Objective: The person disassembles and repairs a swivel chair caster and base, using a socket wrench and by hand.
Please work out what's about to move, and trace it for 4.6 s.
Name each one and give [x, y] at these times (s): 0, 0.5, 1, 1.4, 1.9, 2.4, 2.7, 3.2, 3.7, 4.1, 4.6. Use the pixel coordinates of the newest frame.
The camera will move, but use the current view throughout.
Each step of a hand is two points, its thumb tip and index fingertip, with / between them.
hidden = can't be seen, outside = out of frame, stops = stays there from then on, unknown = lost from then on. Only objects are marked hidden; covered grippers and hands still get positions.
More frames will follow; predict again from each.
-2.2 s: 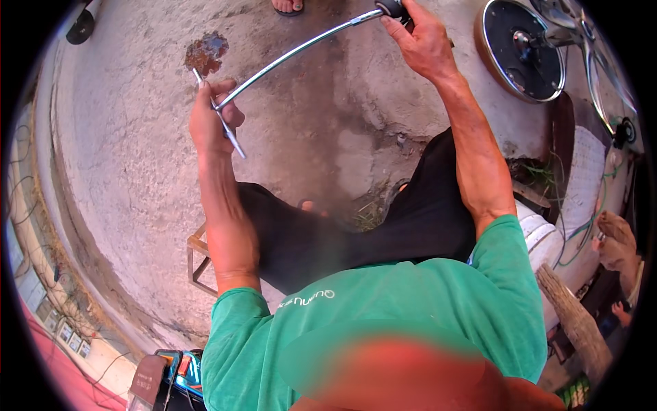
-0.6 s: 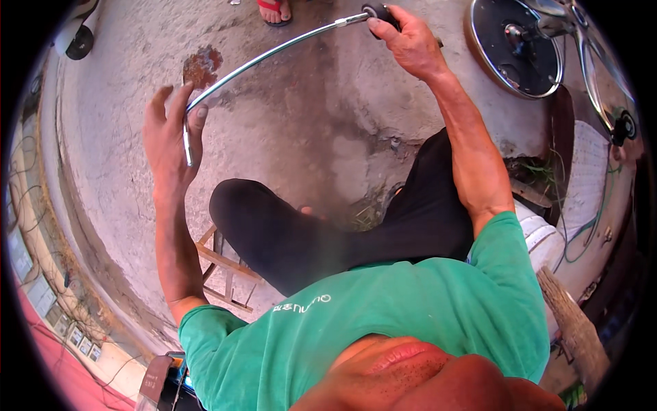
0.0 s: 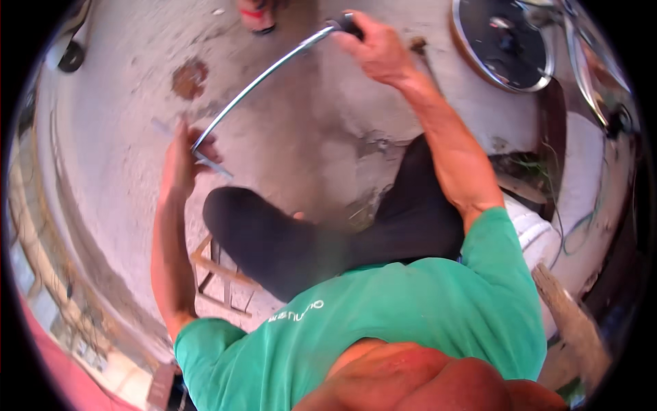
chrome T-handle socket wrench: [254, 83] [248, 93] [243, 84] [230, 82] [243, 99] [231, 91] [217, 97] [223, 97] [219, 104] [224, 100] [213, 104]
black caster wheel: [348, 25] [336, 25] [340, 19] [338, 19] [330, 21] [335, 17] [330, 18] [320, 23] [321, 21] [315, 24] [320, 20]
left hand: [180, 120]/[210, 140] [188, 133]/[211, 159] [187, 162]/[182, 139] [189, 162]/[168, 144] [186, 145]/[202, 145] [194, 174]/[175, 145] [167, 161]/[161, 145] [169, 170]/[170, 147] [168, 171]/[171, 163] [170, 165]/[166, 149] [174, 172]/[159, 155]
right hand: [334, 37]/[337, 29] [330, 38]/[334, 22] [336, 23]/[341, 19] [333, 25]/[337, 22] [323, 30]/[331, 7] [328, 26]/[332, 18] [319, 25]/[326, 17] [312, 30]/[316, 23] [312, 30]/[316, 24] [306, 31]/[311, 23] [310, 26]/[313, 25]

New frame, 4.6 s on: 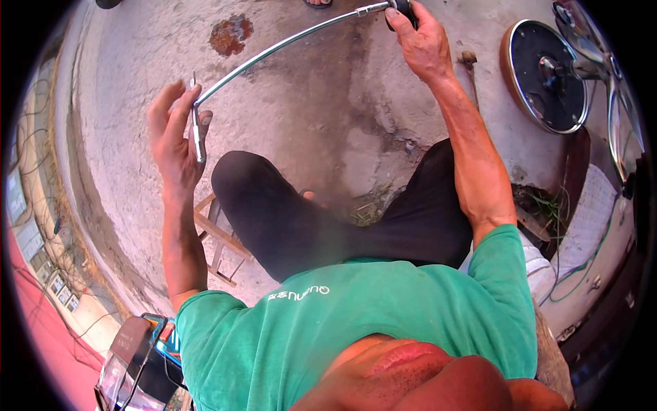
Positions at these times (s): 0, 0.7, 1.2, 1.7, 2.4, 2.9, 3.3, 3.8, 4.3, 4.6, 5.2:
chrome T-handle socket wrench: [273, 49] [275, 51] [272, 59] [271, 58] [272, 54] [265, 60] [273, 58] [264, 48] [260, 51] [264, 36] [264, 37]
black caster wheel: [401, 8] [397, 9] [392, 8] [392, 10] [389, 12] [387, 11] [381, 13] [383, 9] [381, 15] [383, 11] [410, 3]
left hand: [209, 107]/[197, 85] [201, 122]/[196, 90] [196, 101]/[212, 93] [203, 134]/[197, 101] [198, 110]/[194, 89] [176, 99]/[196, 112] [190, 103]/[194, 89] [182, 111]/[182, 99] [158, 95]/[179, 96] [130, 96]/[158, 89] [168, 82]/[167, 63]
right hand: [391, 10]/[392, 10] [387, 13]/[388, 12] [383, 14]/[385, 9] [382, 17]/[384, 12] [380, 19]/[383, 18] [376, 18]/[380, 13] [371, 20]/[376, 10] [376, 15]/[380, 11] [375, 27]/[376, 20] [376, 23]/[382, 15] [399, 13]/outside

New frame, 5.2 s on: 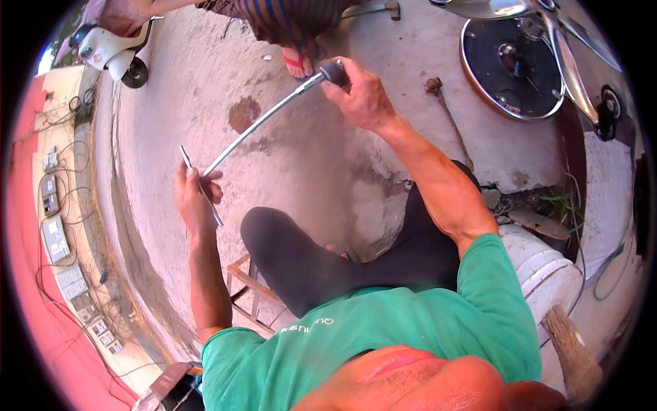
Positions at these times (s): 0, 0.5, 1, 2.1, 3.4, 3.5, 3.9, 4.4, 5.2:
chrome T-handle socket wrench: [250, 128] [243, 131] [248, 130] [234, 146] [240, 145] [241, 143] [239, 138] stops
black caster wheel: [333, 71] [334, 68] [330, 69] [321, 86] [321, 85] [323, 84] [329, 79] [322, 82] [320, 81]
left hand: [191, 171]/[189, 156] [191, 183]/[196, 171] [189, 173]/[185, 159] [184, 191]/[180, 179] [177, 191]/[194, 175] [173, 193]/[187, 177] [196, 191]/[183, 169] [188, 174]/[204, 179] [185, 180]/[204, 185]
right hand: [325, 84]/[332, 65] [326, 78]/[333, 62] [322, 81]/[330, 63] [318, 99]/[321, 84] [313, 101]/[318, 83] [314, 97]/[319, 81] [320, 94]/[324, 82] [315, 95]/[323, 74] [310, 95]/[319, 73]

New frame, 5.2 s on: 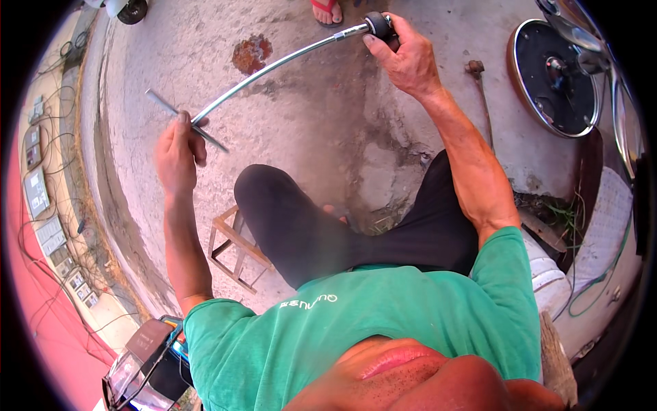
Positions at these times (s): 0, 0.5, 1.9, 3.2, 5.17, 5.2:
chrome T-handle socket wrench: [265, 71] [267, 76] [267, 65] [279, 75] [254, 70] [254, 70]
left hand: [182, 116]/[205, 124] [191, 113]/[201, 101] [192, 125]/[196, 99] [198, 110]/[214, 120] [192, 124]/[183, 106] [191, 122]/[181, 106]
right hand: [365, 38]/[378, 18] [361, 43]/[372, 19] [371, 33]/[379, 24] [367, 41]/[376, 27] [362, 42]/[372, 29] [361, 42]/[371, 29]

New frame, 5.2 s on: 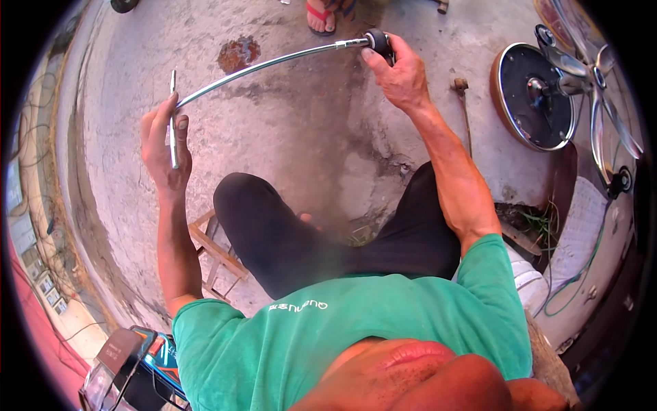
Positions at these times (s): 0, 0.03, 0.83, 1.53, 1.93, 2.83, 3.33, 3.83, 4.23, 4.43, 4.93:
chrome T-handle socket wrench: [257, 67] [257, 66] [264, 80] [261, 81] [266, 82] [266, 70] [269, 77] [267, 65] [267, 76] [264, 72] [263, 83]
left hand: [184, 117]/[176, 96] [184, 114]/[175, 95] [182, 118]/[180, 99] [183, 133]/[180, 98] [179, 116]/[209, 136] [196, 124]/[192, 100] [191, 102]/[210, 96] [198, 112]/[189, 93] [184, 107]/[189, 93] [185, 126]/[185, 96] [188, 107]/[206, 107]

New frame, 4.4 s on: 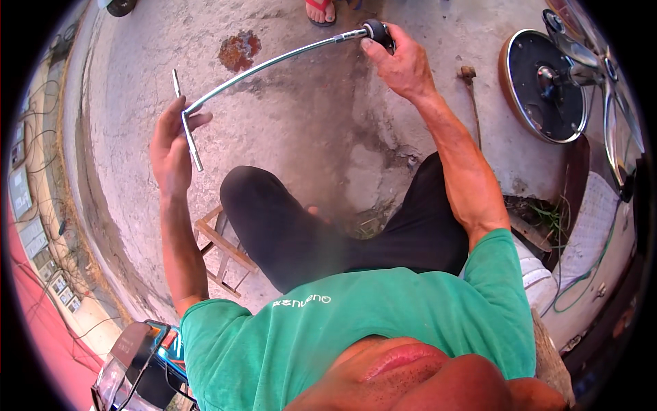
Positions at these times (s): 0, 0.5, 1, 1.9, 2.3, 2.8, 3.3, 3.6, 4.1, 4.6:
chrome T-handle socket wrench: [260, 68] [261, 79] [254, 68] [249, 69] [259, 61] [263, 72] [256, 61] [248, 56] [260, 55] [250, 65]
left hand: [183, 129]/[181, 99] [186, 109]/[205, 107] [186, 123]/[175, 104] [175, 123]/[172, 106] [172, 119]/[171, 95] [170, 116]/[184, 121] [177, 128]/[174, 99] [171, 108]/[176, 104] [179, 110]/[184, 88] [188, 98]/[202, 95]
right hand: [365, 44]/[373, 34] [359, 44]/[370, 25] [359, 45]/[368, 36] [359, 42]/[369, 30] [366, 41]/[375, 30] [355, 45]/[360, 41] [361, 47]/[368, 42] [363, 48]/[370, 39] [367, 50]/[374, 45] [361, 53]/[368, 44]

